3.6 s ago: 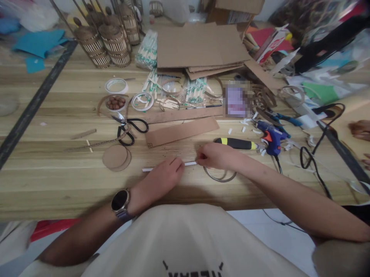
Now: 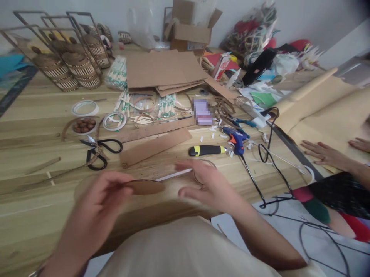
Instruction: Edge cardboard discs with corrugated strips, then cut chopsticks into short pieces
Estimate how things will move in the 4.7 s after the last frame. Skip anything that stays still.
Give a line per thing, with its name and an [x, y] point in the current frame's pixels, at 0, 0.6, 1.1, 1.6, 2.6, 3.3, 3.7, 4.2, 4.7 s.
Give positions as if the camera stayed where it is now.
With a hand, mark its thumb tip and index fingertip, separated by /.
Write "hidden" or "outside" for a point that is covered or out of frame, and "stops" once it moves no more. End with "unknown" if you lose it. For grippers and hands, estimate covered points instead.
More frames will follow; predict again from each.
narrow corrugated cardboard strip: [165, 178] [149, 183] [146, 184] [161, 177] [169, 177] [177, 175] [176, 175] [172, 177] [163, 179]
round cardboard disc: [145, 186] [165, 177] [162, 178] [164, 176] [168, 174] [170, 176] [171, 176] [164, 176] [157, 165]
left hand: [132, 186]/[133, 184] [125, 191]/[127, 187] [127, 187]/[129, 187] [157, 179]/[162, 169] [164, 180]/[168, 178] [164, 181]/[169, 178] [163, 180]/[170, 180] [154, 177]/[159, 172] unknown
right hand: [177, 189]/[175, 169] [168, 177]/[165, 179] [165, 177]/[163, 181] [164, 177]/[163, 179] [168, 179]/[164, 175] [194, 171]/[193, 170] [188, 172]/[186, 173] [186, 173]/[185, 173] [181, 178]/[179, 176]

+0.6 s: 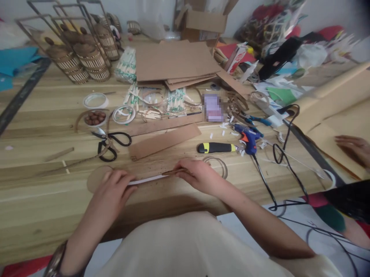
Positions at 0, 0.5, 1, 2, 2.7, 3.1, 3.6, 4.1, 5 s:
narrow corrugated cardboard strip: [157, 177] [154, 177] [170, 172] [178, 172] [186, 171] [185, 171] [181, 172] [171, 174] [165, 178]
thin roll of double-sided tape: [214, 168] [214, 168] [214, 168] [214, 168] hidden hidden hidden hidden [216, 178]
round cardboard disc: [172, 172] [170, 173] [172, 171] [176, 169] [178, 171] [178, 171] [172, 171] [165, 160] [165, 160]
left hand: [134, 183]/[136, 179] [136, 179]/[138, 179] [166, 174]/[172, 164] [173, 175]/[177, 173] [174, 176]/[178, 174] [173, 175]/[179, 176] [164, 172]/[168, 167] unknown
right hand: [177, 173]/[174, 174] [174, 172]/[172, 175] [173, 172]/[171, 173] [176, 174]/[173, 170] [202, 168]/[201, 167] [197, 169]/[195, 169] [195, 170]/[193, 169] [189, 174]/[187, 172] [196, 171]/[197, 173]

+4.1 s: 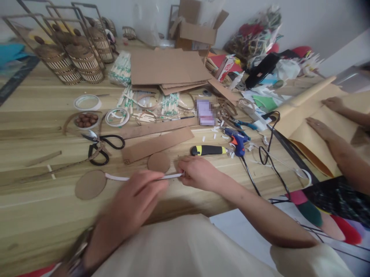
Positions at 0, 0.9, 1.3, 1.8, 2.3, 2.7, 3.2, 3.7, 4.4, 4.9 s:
narrow corrugated cardboard strip: [165, 177] [158, 181] [159, 180] [159, 180] [159, 181] [160, 180] [149, 186] [145, 188] [151, 183] [155, 181]
round cardboard disc: [158, 162] [158, 162] [158, 162] [158, 162] [158, 162] [158, 162] [159, 163] [164, 174] [164, 177] [158, 180]
right hand: [183, 177]/[181, 174] [189, 173]/[190, 175] [190, 173]/[192, 175] [189, 173]/[192, 172] [191, 171]/[192, 171] [189, 170]/[195, 167] [156, 168]/[166, 155] [167, 175]/[165, 172] [167, 177]/[164, 176] [163, 179]/[158, 181]

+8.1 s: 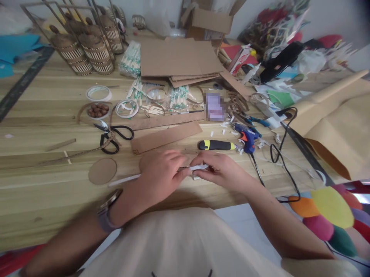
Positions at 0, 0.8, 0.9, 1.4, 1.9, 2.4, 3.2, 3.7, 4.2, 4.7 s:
narrow corrugated cardboard strip: [182, 169] [155, 191] [154, 192] [154, 189] [153, 189] [153, 192] [150, 195] [144, 200] [134, 211] [111, 226]
thin roll of double-sided tape: [201, 173] [199, 142] [197, 141] [193, 143] [191, 146] [190, 149] [189, 153] [187, 157] [187, 161] [204, 157]
left hand: [187, 166]/[187, 165] [184, 152]/[185, 165] [184, 151]/[182, 164] [178, 151]/[179, 158] [176, 152]/[177, 158] [176, 153]/[178, 159] [174, 150]/[176, 157] [175, 153]/[173, 157] [176, 151]/[175, 158] [183, 170]/[178, 181]
right hand: [194, 170]/[191, 169] [189, 152]/[188, 156] [187, 152]/[185, 156] [184, 156]/[181, 160] [183, 160]/[180, 164] [183, 164]/[179, 168] [182, 170]/[179, 174] [181, 176]/[178, 180] [182, 180]/[178, 184] [198, 169]/[195, 171]

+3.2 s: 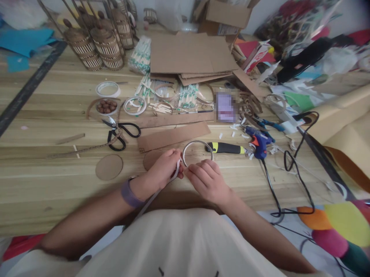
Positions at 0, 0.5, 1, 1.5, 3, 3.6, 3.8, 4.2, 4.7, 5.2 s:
narrow corrugated cardboard strip: [155, 195] [149, 200] [139, 210] [116, 224] [142, 204] [167, 183] [172, 180] [166, 180] stops
thin roll of double-sided tape: [198, 156] [195, 160] [195, 164] [215, 162] hidden hidden hidden [215, 181] stops
round cardboard disc: [154, 160] [154, 160] [154, 160] [154, 160] [154, 160] [154, 160] [154, 160] [155, 162] [158, 164] [164, 177]
left hand: [181, 151]/[183, 159] [182, 154]/[180, 158] [183, 152]/[181, 159] [190, 173]/[184, 184] [195, 178]/[190, 183] [147, 189]/[153, 183] [145, 186]/[144, 189] [148, 170]/[144, 171] [153, 164]/[148, 159] [153, 179]/[157, 179]
right hand: [189, 173]/[185, 176] [187, 178]/[184, 182] [188, 183]/[184, 187] [206, 173]/[203, 175] [200, 168]/[196, 164] [212, 168]/[203, 169] [205, 166]/[199, 169] [173, 177]/[175, 180] stops

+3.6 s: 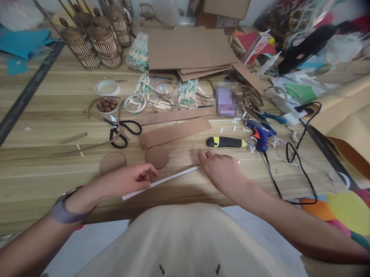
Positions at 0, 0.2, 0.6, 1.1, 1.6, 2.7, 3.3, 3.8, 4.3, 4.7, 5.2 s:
narrow corrugated cardboard strip: [170, 178] [174, 175] [169, 175] [168, 174] [169, 174] [178, 171] [163, 175] [152, 181] [161, 175] [170, 173] [165, 172]
round cardboard disc: [157, 158] [157, 158] [157, 158] [160, 159] [167, 172] [170, 173] [163, 174] [166, 172] [166, 174] [171, 172] [170, 172]
left hand: [151, 184]/[156, 178] [148, 181]/[148, 184] [151, 166]/[146, 168] [156, 160]/[151, 155] [156, 174]/[159, 174] [157, 177]/[165, 177] [154, 180]/[155, 171] [135, 192]/[134, 183] [153, 177]/[157, 174] [163, 172]/[172, 162] [160, 170]/[164, 157]
right hand: [214, 162]/[205, 163] [207, 160]/[201, 164] [176, 172]/[177, 175] [175, 172]/[173, 173] [175, 173]/[175, 174] [184, 172]/[180, 172] [174, 168]/[176, 172] [176, 167]/[179, 171] stops

